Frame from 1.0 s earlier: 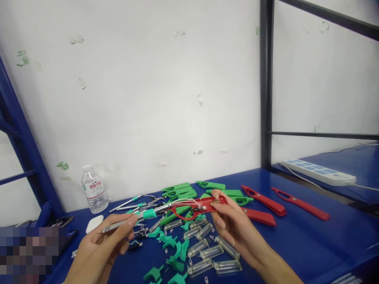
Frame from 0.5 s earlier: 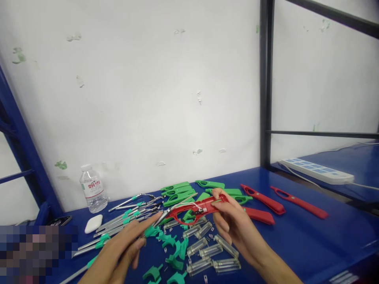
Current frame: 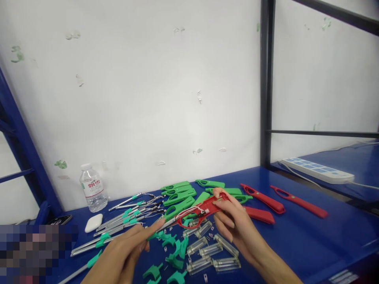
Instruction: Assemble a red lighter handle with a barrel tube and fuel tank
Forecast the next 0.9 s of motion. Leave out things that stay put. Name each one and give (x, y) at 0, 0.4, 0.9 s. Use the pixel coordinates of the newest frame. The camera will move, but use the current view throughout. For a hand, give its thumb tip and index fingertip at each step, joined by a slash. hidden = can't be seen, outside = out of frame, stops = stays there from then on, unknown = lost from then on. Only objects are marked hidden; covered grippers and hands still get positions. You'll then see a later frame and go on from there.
metal barrel tube with green collar and wires: (152, 234) (148, 236) (147, 240)
left hand: (143, 238)/(163, 220) (158, 235)/(161, 225) (157, 234)/(164, 216)

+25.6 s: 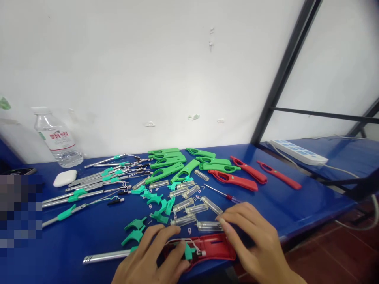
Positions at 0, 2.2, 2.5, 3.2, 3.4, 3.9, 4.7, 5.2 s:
clear fuel tank: (210, 226) (208, 227) (207, 226) (206, 222) (207, 213) (201, 206) (196, 208) (195, 208)
small metal clip: (189, 230) (189, 230) (189, 230) (182, 219) (180, 217) (175, 209) (184, 204) (185, 204)
right hand: (227, 220)/(221, 223) (213, 225)/(208, 231) (212, 227)/(206, 223) (213, 218)/(211, 225) (214, 212)/(210, 218) (200, 211)/(199, 208) (194, 211)/(204, 221) (195, 213)/(204, 224)

